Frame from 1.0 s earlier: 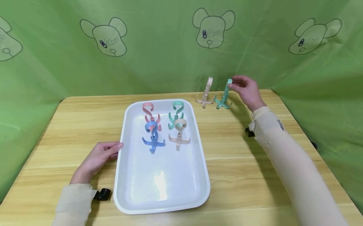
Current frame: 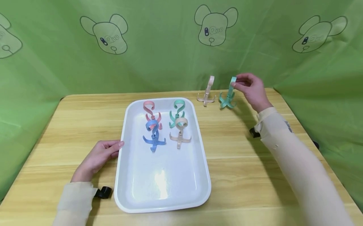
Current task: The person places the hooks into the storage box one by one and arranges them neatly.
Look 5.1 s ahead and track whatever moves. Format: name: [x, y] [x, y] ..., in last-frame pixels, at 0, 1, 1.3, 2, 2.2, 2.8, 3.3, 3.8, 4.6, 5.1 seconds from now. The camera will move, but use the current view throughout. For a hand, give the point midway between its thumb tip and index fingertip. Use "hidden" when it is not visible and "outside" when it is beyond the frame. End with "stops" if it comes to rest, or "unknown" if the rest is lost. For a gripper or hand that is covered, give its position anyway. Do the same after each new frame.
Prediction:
mint green plastic hook: [230, 94] [230, 101] [229, 104] [223, 114] [221, 117] [210, 130] [190, 143] [170, 153] [159, 160] [156, 161]
right hand: [242, 81] [243, 87] [241, 90] [235, 98] [234, 100] [221, 113] [199, 130] [178, 143] [165, 152] [162, 154]

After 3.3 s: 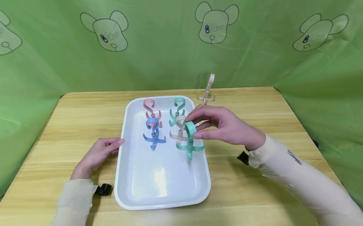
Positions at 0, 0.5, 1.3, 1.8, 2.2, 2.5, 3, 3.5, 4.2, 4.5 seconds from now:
mint green plastic hook: [190, 141] [170, 151] [159, 158] [156, 159] stops
right hand: [199, 128] [179, 141] [165, 150] [162, 152] [160, 150] [164, 146] [171, 141] [180, 133] [204, 99] [210, 92]

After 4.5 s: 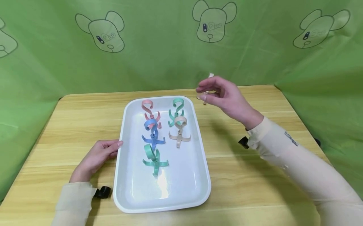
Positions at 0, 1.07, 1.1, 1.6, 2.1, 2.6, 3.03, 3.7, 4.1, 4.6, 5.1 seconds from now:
beige plastic hook: [208, 89] [208, 89] [208, 89] [208, 89] [207, 89] [208, 89] [213, 90] [217, 93] [219, 95] [217, 101] [216, 106]
right hand: [209, 92] [224, 71] [224, 71] [222, 74] [218, 79] [220, 79] [224, 79] [228, 82] [232, 84] [231, 88] [231, 92]

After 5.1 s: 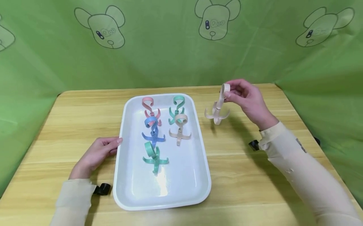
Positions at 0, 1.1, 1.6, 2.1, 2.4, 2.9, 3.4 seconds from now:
beige plastic hook: [220, 105] [208, 127] [197, 139] [189, 146] [186, 151] [184, 153] [184, 154]
right hand: [234, 91] [220, 113] [208, 126] [202, 135] [199, 142] [194, 146] [193, 147]

